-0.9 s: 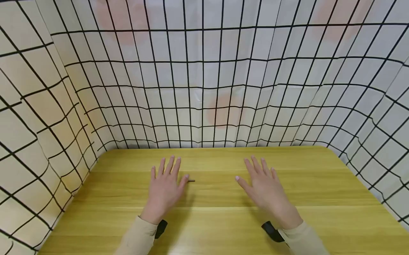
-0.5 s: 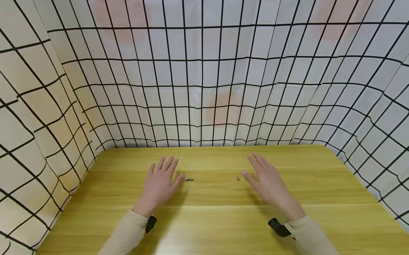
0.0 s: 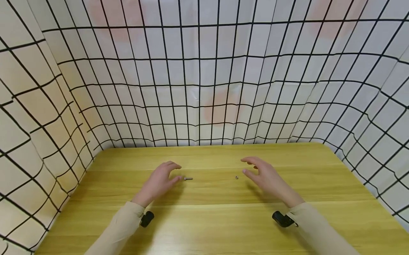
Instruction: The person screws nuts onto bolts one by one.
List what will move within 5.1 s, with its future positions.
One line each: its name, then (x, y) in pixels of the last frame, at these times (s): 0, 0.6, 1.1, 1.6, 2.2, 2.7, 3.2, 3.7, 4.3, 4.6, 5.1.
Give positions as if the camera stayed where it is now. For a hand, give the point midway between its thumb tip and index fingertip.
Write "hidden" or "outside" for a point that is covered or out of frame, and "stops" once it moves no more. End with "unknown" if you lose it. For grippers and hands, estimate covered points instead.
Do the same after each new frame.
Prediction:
small metal bolt: (188, 178) (188, 178) (188, 178) (188, 178) (189, 179) (187, 172) (187, 164) (188, 164) (187, 162) (188, 161) (190, 159)
small metal nut: (236, 177) (236, 177) (236, 177) (236, 177) (236, 177) (236, 177) (235, 175) (234, 167) (233, 162) (229, 162) (225, 160)
left hand: (190, 172) (192, 177) (194, 177) (194, 178) (194, 178) (192, 172) (193, 166) (193, 166) (193, 163) (193, 162) (195, 160)
right hand: (249, 164) (244, 172) (243, 175) (243, 176) (243, 176) (243, 176) (242, 174) (241, 167) (240, 162) (236, 161) (232, 161)

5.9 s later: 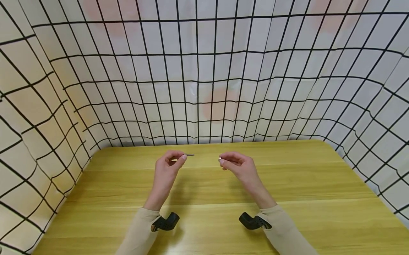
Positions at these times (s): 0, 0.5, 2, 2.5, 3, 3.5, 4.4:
small metal bolt: (190, 155) (195, 155) (201, 160) stops
small metal nut: (220, 158) (215, 156) (205, 159) stops
left hand: (195, 154) (199, 155) (205, 159) stops
right hand: (228, 158) (222, 157) (214, 159) (214, 161) stops

